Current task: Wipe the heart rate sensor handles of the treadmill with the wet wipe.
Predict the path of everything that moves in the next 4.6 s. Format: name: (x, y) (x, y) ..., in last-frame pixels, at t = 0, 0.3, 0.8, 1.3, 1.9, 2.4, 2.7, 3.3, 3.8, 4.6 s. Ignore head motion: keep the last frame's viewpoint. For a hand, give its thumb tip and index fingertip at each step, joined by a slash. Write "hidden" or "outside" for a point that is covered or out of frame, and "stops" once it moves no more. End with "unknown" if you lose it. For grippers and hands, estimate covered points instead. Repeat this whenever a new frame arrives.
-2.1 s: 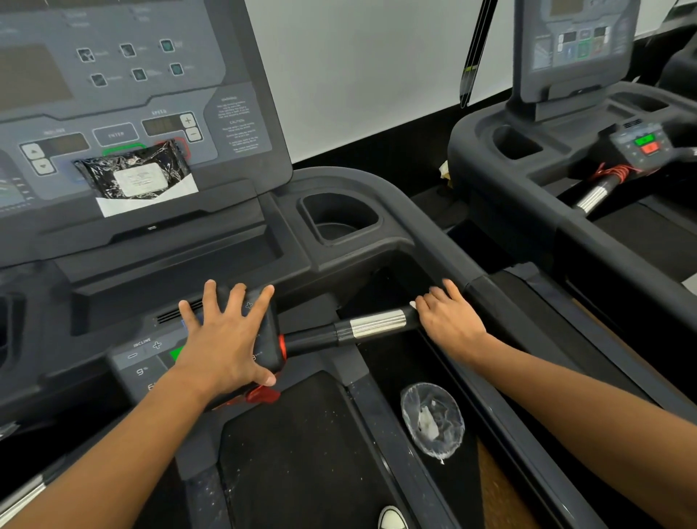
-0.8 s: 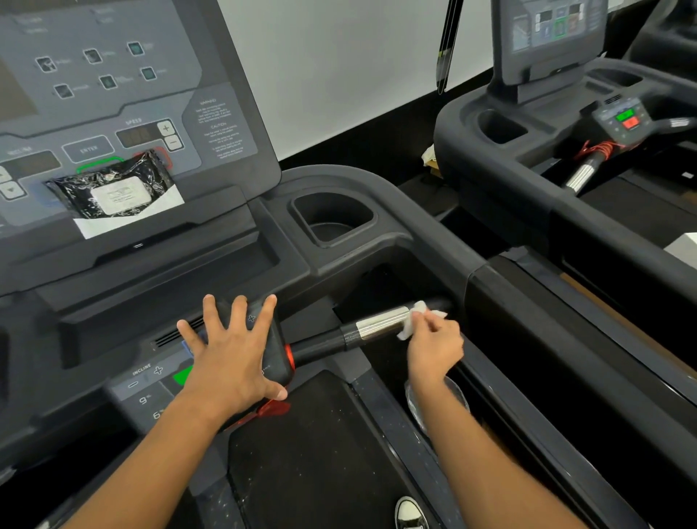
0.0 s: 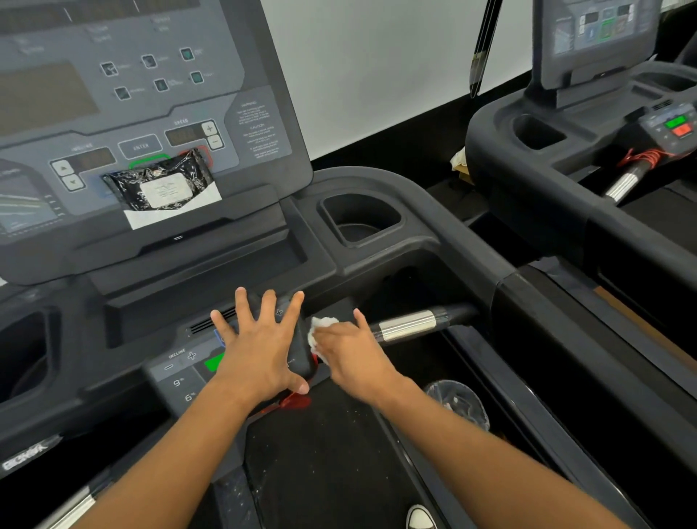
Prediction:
white wet wipe: (320, 332) (344, 343) (346, 330) (331, 343) (339, 338) (434, 300) (448, 315) (441, 300) (356, 331) (373, 323)
right hand: (334, 355)/(317, 337) (353, 342)/(344, 339) (353, 317)/(343, 310) (338, 331)/(324, 316) (361, 350)/(335, 318) (458, 328)/(443, 297) (457, 321)/(455, 314) (446, 311)/(444, 305) (323, 361)/(324, 331) (353, 349)/(369, 318)

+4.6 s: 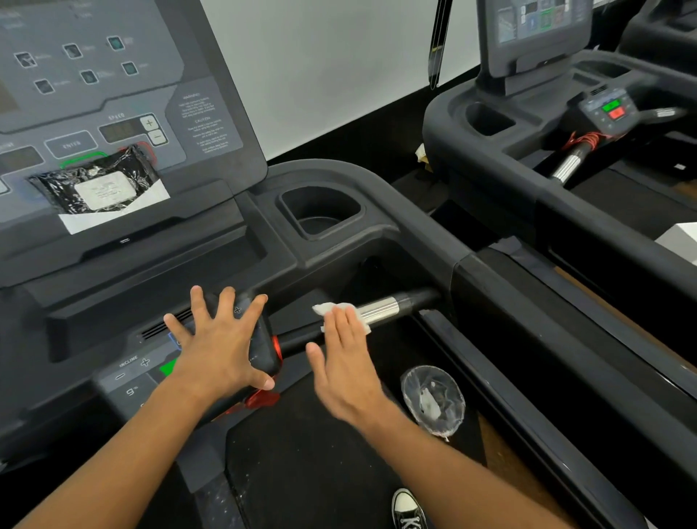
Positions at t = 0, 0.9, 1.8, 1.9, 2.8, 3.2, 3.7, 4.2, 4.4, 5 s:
white wet wipe: (335, 313) (284, 326) (286, 326) (292, 326) (404, 289) (317, 317) (373, 293) (351, 260) (310, 291) (346, 266)
left hand: (274, 383)/(259, 290) (275, 381)/(257, 286) (245, 383)/(205, 288) (246, 385)/(206, 289) (246, 390)/(208, 289) (247, 387)/(208, 287) (246, 384)/(206, 285) stops
right hand: (316, 341)/(333, 309) (288, 357)/(285, 326) (278, 354)/(271, 333) (304, 350)/(295, 328) (400, 318)/(407, 287) (319, 352)/(314, 317) (395, 302)/(374, 295) (316, 243)/(313, 256) (290, 248)/(278, 276) (316, 231)/(321, 263)

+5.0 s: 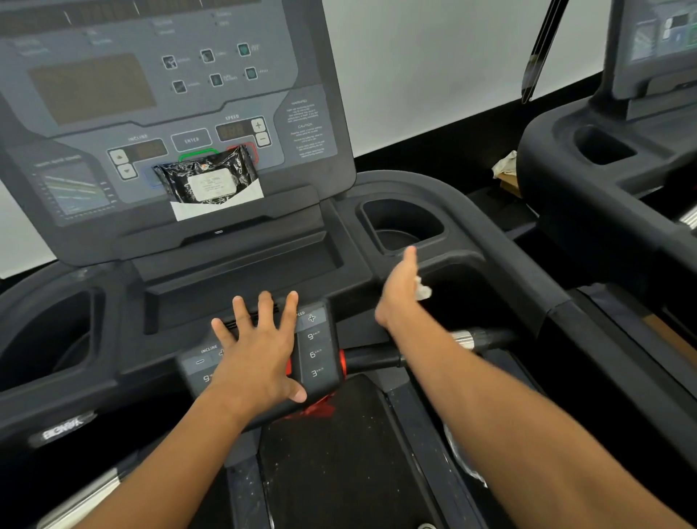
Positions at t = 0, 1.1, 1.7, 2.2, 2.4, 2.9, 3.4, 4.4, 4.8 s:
white wet wipe: (421, 289) (496, 219) (497, 289) (540, 329) (508, 293) (529, 320) (529, 320) (365, 262) (281, 288)
left hand: (306, 391)/(288, 287) (308, 392)/(285, 287) (429, 372)/(430, 300) (439, 358)/(470, 329) (444, 358)/(469, 330) (434, 359)/(469, 326) (429, 359)/(470, 324) (270, 355)/(228, 305) (250, 384)/(197, 336)
right hand: (397, 249)/(394, 281) (496, 236)/(495, 229) (521, 321)/(508, 289) (534, 379)/(547, 327) (500, 337)/(517, 289) (513, 365)/(530, 311) (545, 365)/(532, 318) (393, 290)/(359, 257) (310, 286)/(280, 289)

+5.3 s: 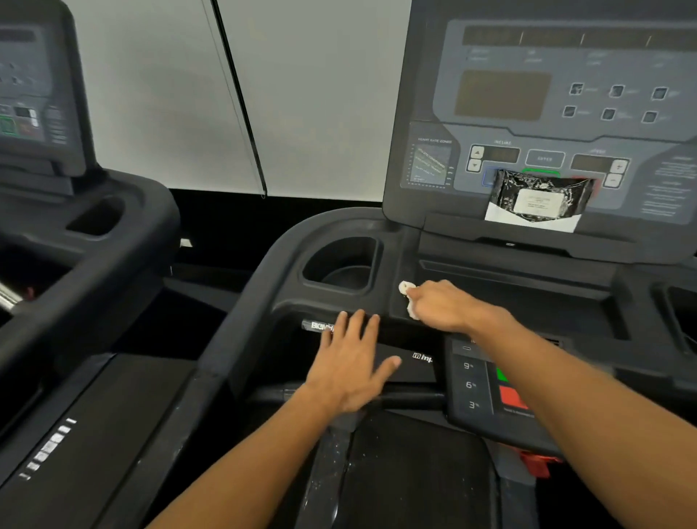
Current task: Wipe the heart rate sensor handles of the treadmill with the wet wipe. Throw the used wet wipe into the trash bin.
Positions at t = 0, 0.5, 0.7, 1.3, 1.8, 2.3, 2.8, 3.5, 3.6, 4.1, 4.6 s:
white wet wipe: (408, 296) (401, 251) (391, 263) (355, 314) (355, 311) (442, 257) outside outside outside outside outside
left hand: (396, 357)/(374, 313) (363, 319)/(355, 286) (354, 317)/(351, 285) (299, 326)/(310, 288) (323, 324)/(332, 279) (430, 268)/(440, 224) outside outside outside outside outside
right hand: (414, 304)/(413, 311) (374, 275)/(399, 249) (371, 286)/(389, 258) (370, 324)/(349, 284) (370, 328)/(356, 304) (476, 257)/(450, 240) outside outside outside outside outside

